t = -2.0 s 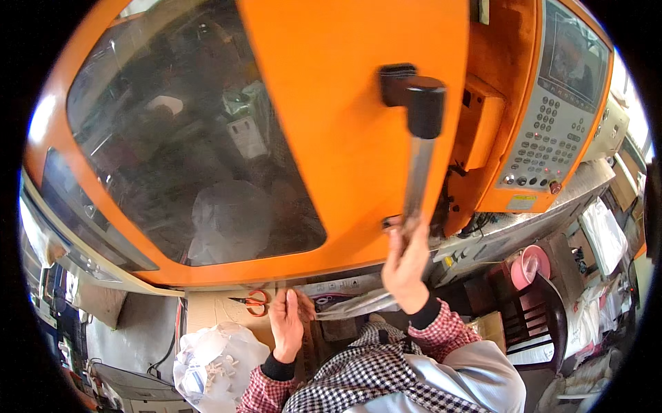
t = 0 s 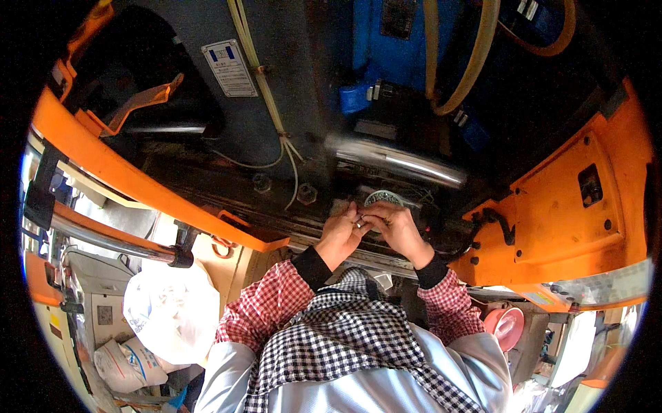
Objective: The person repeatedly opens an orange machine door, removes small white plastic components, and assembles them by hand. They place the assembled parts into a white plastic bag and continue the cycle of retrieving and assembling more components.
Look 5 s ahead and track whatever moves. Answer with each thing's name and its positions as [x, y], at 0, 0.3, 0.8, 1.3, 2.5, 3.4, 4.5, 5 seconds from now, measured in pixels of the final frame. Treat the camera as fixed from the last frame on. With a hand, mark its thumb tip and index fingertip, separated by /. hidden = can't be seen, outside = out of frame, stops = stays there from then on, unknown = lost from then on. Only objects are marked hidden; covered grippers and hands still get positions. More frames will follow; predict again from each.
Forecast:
handful of small metal inserts: [359, 222] [358, 219] [357, 219] [329, 238] hidden [237, 309] hidden hidden
left hand: [350, 203]/[359, 206] [351, 201]/[359, 203] [352, 201]/[360, 206] [330, 220]/[336, 221] [284, 293]/[288, 296] [230, 293]/[242, 299] [303, 205]/[321, 212] [297, 203]/[312, 211]
right hand: [370, 219]/[366, 211] [370, 215]/[367, 208] [390, 205]/[390, 200] [365, 114]/[365, 111] [391, 22]/[394, 27] [239, 301]/[239, 295] [338, 29]/[342, 32] [343, 27]/[346, 30]

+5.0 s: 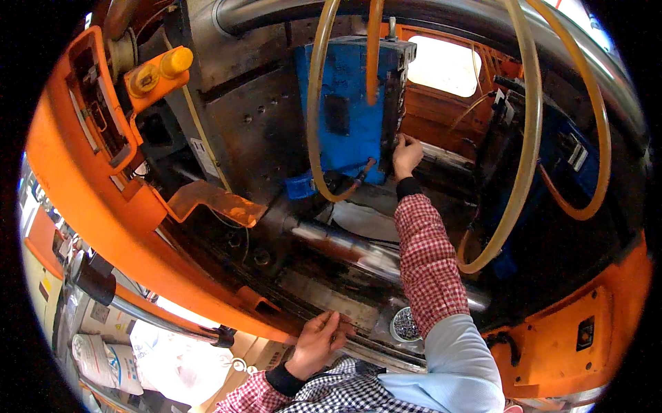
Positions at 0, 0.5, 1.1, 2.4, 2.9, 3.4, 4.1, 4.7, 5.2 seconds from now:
handful of small metal inserts: hidden hidden hidden hidden hidden [328, 372] [342, 344] [356, 315] hidden
left hand: [335, 312]/[347, 321] [329, 313]/[344, 323] [333, 294]/[340, 310] [345, 304]/[355, 303] [334, 342]/[345, 336] [327, 359]/[334, 366] [352, 334]/[359, 339] [349, 315]/[355, 319] [340, 324]/[352, 323]
right hand: [401, 135]/[403, 137] [395, 141]/[397, 138] [339, 298]/[337, 291] [406, 128]/[406, 124] [399, 217]/[397, 213] [341, 375]/[345, 367] [362, 344]/[364, 338] [366, 315]/[368, 307] [404, 136]/[407, 137]

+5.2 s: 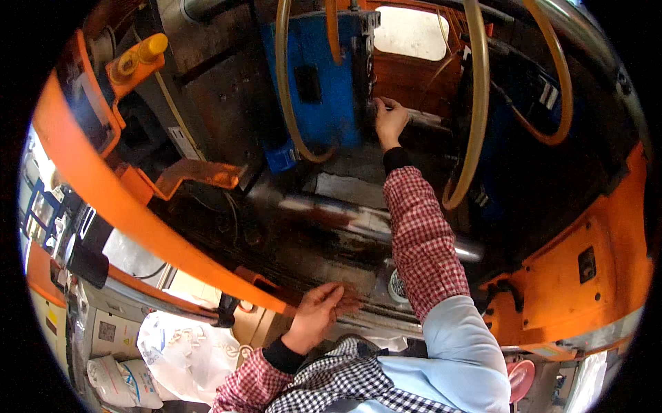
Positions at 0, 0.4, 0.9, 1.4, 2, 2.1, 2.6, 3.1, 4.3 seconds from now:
left hand: [340, 287]/[352, 286] [341, 285]/[353, 284] [337, 273]/[345, 282] [334, 257]/[353, 263] [329, 281]/[350, 290] [327, 281]/[349, 290] [330, 281]/[351, 292] [338, 300]/[354, 315] [354, 314]/[365, 325]
right hand: [379, 100]/[382, 100] [374, 86]/[377, 87] [381, 95]/[380, 88] [347, 269]/[345, 261] [379, 72]/[381, 72] [377, 69]/[379, 70] [371, 65]/[371, 65] [395, 263]/[397, 254] [406, 285]/[404, 282]

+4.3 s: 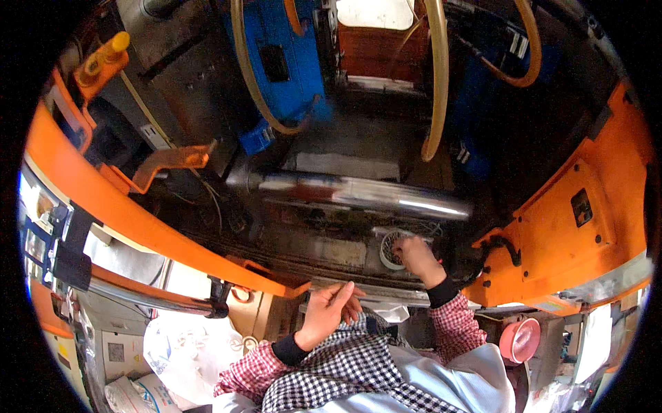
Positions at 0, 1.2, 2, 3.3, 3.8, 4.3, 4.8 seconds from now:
orange sliding machine door: [134, 225] [134, 225] [134, 225] [342, 214] [381, 235] [416, 226] [414, 201]
left hand: [348, 285]/[362, 295] [323, 282]/[333, 287] [262, 340]/[243, 334] [463, 345]/[461, 328] [533, 342]/[536, 329] [527, 354]/[538, 326] [348, 370]/[342, 360]
right hand: [398, 251]/[396, 249] [337, 21]/[343, 26] [337, 41]/[335, 26] [387, 365]/[389, 355] [403, 381]/[402, 375] [378, 351]/[377, 347] [362, 341]/[361, 336]

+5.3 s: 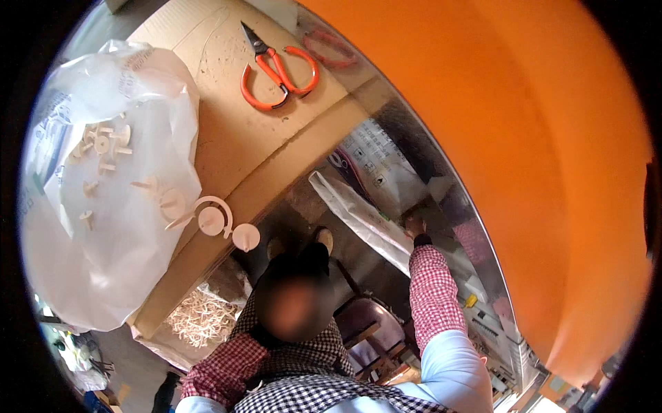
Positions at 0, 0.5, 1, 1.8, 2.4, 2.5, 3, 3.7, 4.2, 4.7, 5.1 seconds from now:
white woven sack: [362, 220] [362, 220] [362, 220] [362, 220] [362, 220] [362, 220] [368, 213] [388, 205] [390, 196] [394, 205] [386, 203]
left hand: [314, 292]/[309, 286] [311, 281]/[308, 277] [315, 278]/[314, 275] [313, 269]/[311, 265] [315, 266]/[312, 260] [321, 265]/[316, 257] [377, 203]/[378, 196] [367, 163]/[358, 156] [366, 164]/[351, 158] [384, 154]/[368, 160] [363, 151]/[352, 148]
right hand: [407, 228]/[409, 228] [395, 229]/[397, 228] [401, 228]/[401, 227] [371, 168]/[374, 163] [376, 169]/[378, 167] [376, 169]/[378, 167] [380, 234]/[381, 233] [359, 232]/[365, 227] [386, 227]/[390, 223] [377, 258]/[380, 255] [407, 259]/[413, 258]

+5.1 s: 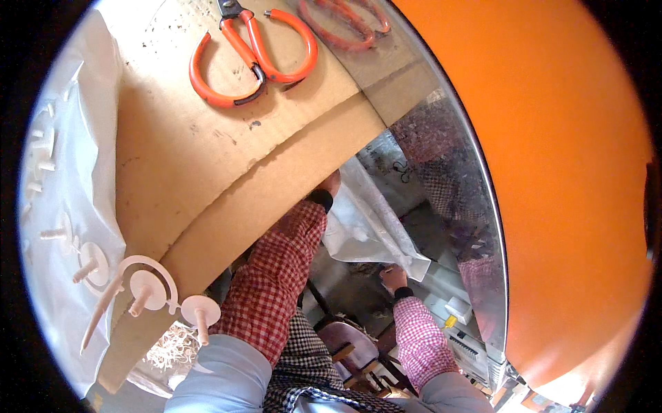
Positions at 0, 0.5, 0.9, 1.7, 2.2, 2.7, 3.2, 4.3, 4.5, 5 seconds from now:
white woven sack: [367, 222] [369, 229] [357, 264] [355, 240] [358, 226] [364, 227] [363, 235] hidden hidden hidden
left hand: [341, 156]/[328, 151] [341, 162]/[317, 155] [320, 229]/[309, 229] [332, 199]/[320, 201] [331, 167]/[326, 159] [345, 166]/[311, 160] [339, 220]/[303, 207] outside outside/[199, 412] [177, 400]/[200, 394]
right hand: [380, 273]/[386, 271] [389, 272]/[390, 264] [376, 273]/[376, 275] [347, 282]/[347, 280] [346, 272]/[342, 263] [372, 257]/[372, 254] [354, 268]/[350, 269] outside [163, 365]/[163, 336] [247, 72]/[256, 63]

